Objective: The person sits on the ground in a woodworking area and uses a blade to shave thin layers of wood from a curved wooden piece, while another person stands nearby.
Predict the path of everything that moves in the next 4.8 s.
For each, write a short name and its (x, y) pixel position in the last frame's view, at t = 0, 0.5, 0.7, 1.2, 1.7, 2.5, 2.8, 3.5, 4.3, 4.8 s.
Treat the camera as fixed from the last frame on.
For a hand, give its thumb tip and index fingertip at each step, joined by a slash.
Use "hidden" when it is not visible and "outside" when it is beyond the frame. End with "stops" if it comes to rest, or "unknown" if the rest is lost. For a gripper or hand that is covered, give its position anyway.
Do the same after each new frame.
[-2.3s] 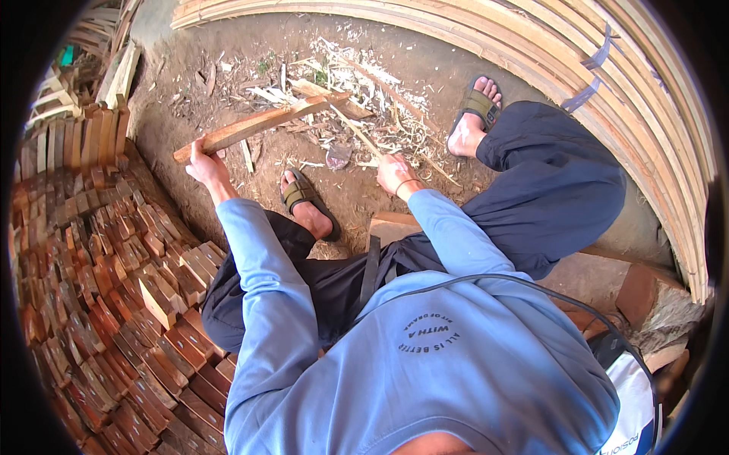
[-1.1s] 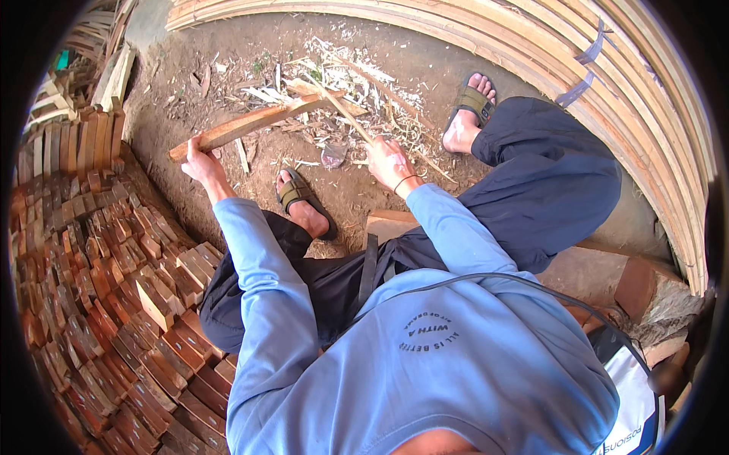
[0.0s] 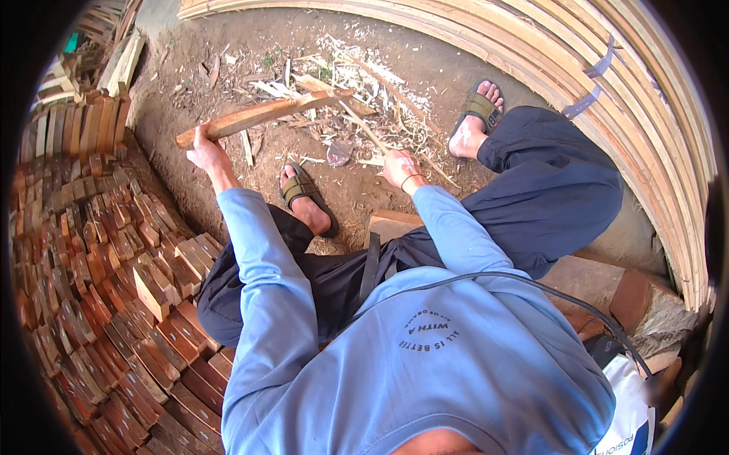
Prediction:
curved wooden piece: (287, 107) (285, 108) (285, 108) (285, 108) (285, 109) (278, 106) (280, 101) (275, 110) (266, 89) (278, 82)
blade with long wooden handle: (374, 139) (364, 117) (369, 128) (369, 137) (360, 126) (376, 125) (374, 124) (380, 141) (362, 98) (367, 109)
left hand: (202, 125)/(203, 126) (202, 129)/(203, 129) (203, 128)/(204, 128) (202, 126)/(203, 126) (202, 127)/(203, 126) (204, 110)/(200, 111) (211, 98)/(200, 102) (206, 110)/(200, 115) (204, 81)/(193, 86) (216, 72)/(202, 76)
right hand: (379, 159)/(386, 156) (373, 142)/(379, 145) (373, 147)/(379, 151) (376, 156)/(383, 158) (374, 154)/(375, 152) (384, 144)/(391, 145) (386, 150)/(393, 154) (392, 158)/(398, 159) (370, 116)/(381, 120) (376, 124)/(386, 130)

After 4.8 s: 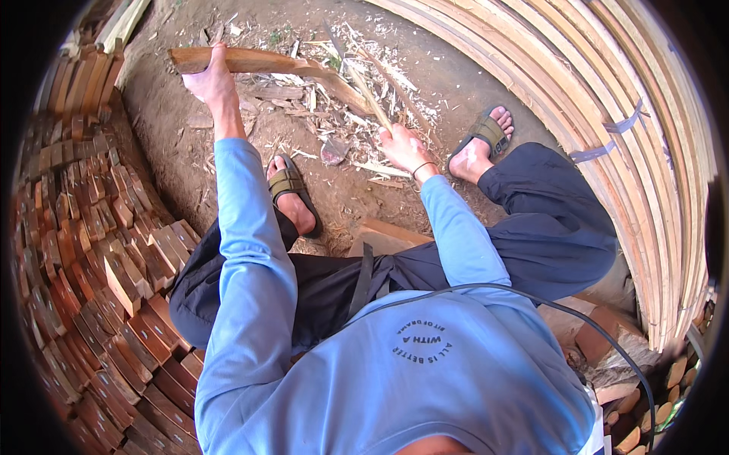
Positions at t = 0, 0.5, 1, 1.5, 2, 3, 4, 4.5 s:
curved wooden piece: (289, 65) (279, 71) (277, 75) (267, 84) stops
blade with long wooden handle: (377, 111) (363, 106) (361, 129) (355, 114) (355, 127) (356, 115) (355, 108) (349, 115)
left hand: (223, 41)/(206, 43) (203, 59)/(186, 65) (197, 76)/(188, 82) (195, 94)/(187, 100) (198, 83)/(189, 89) (200, 76)/(193, 82) (199, 81)/(188, 87) (199, 84)/(190, 90)
right hand: (384, 130)/(392, 137) (366, 132)/(373, 134) (366, 146)/(371, 150) (360, 134)/(366, 143) (359, 139)/(366, 146) (362, 138)/(369, 143) (359, 134)/(363, 144) (352, 133)/(360, 141)

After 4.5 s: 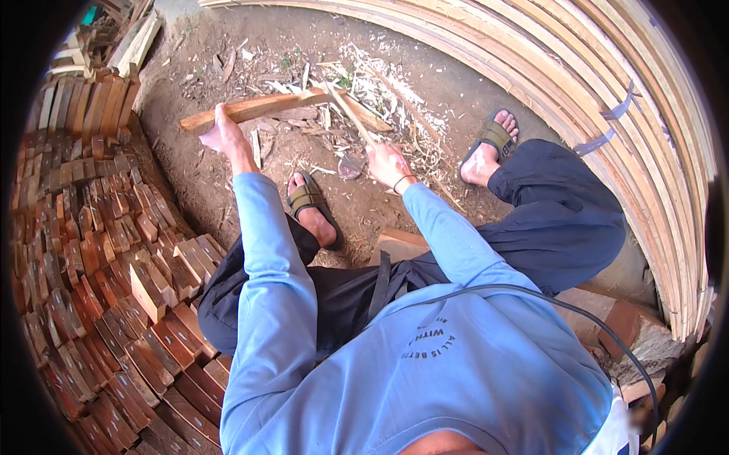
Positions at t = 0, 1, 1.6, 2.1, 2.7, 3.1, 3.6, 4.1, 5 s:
blade with long wooden handle: (363, 132) (366, 123) (367, 122) (373, 138) (376, 139) (378, 137) (371, 123) (368, 140) (371, 144)
right hand: (368, 149)/(375, 156) (370, 147)/(376, 156) (375, 147)/(379, 152) (378, 158)/(383, 163) (379, 156)/(385, 160) (382, 157)/(387, 162) (379, 148)/(385, 154) (371, 155)/(378, 164) (377, 159)/(383, 166)

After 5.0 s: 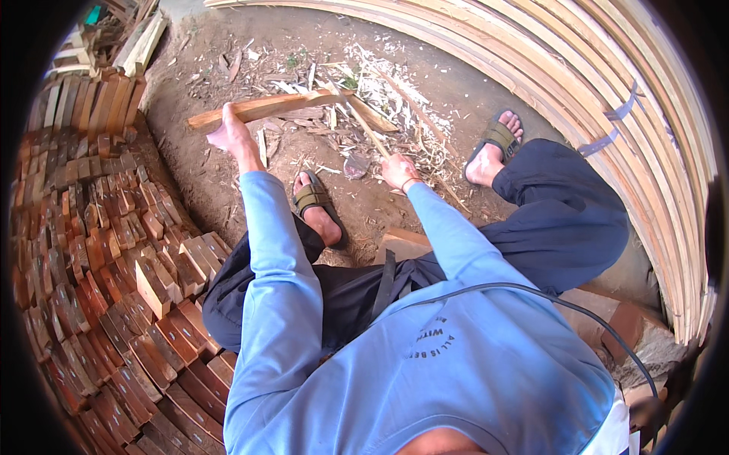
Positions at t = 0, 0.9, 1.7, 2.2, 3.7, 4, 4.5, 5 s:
blade with long wooden handle: (375, 141) (376, 130) (374, 143) (377, 148) (374, 144) (376, 145) (371, 125) (377, 142)
left hand: (226, 102)/(220, 106) (228, 101)/(221, 105) (231, 99)/(226, 101) (218, 132)/(218, 129) (217, 122)/(216, 132) (216, 124)/(217, 131) stops

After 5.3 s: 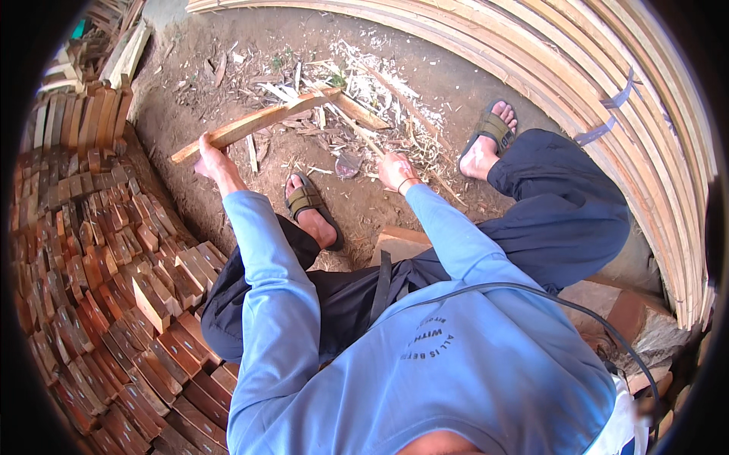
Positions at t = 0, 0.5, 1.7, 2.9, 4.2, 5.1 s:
blade with long wooden handle: (370, 142) (363, 135) (366, 131) (366, 121) (360, 122) (372, 142)
right hand: (378, 160)/(381, 160) (375, 155)/(378, 154) (373, 150)/(383, 156) (373, 146)/(381, 151) (370, 144)/(375, 158) (376, 153)/(383, 157)

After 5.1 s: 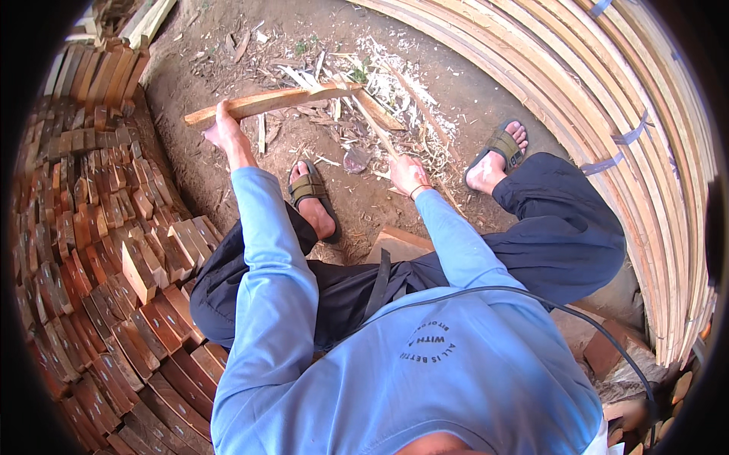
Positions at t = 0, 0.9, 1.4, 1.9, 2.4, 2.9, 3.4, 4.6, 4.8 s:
blade with long wooden handle: (384, 141) (379, 132) (377, 126) (382, 140) (381, 119) (385, 140) (376, 127) (378, 134) (378, 136)

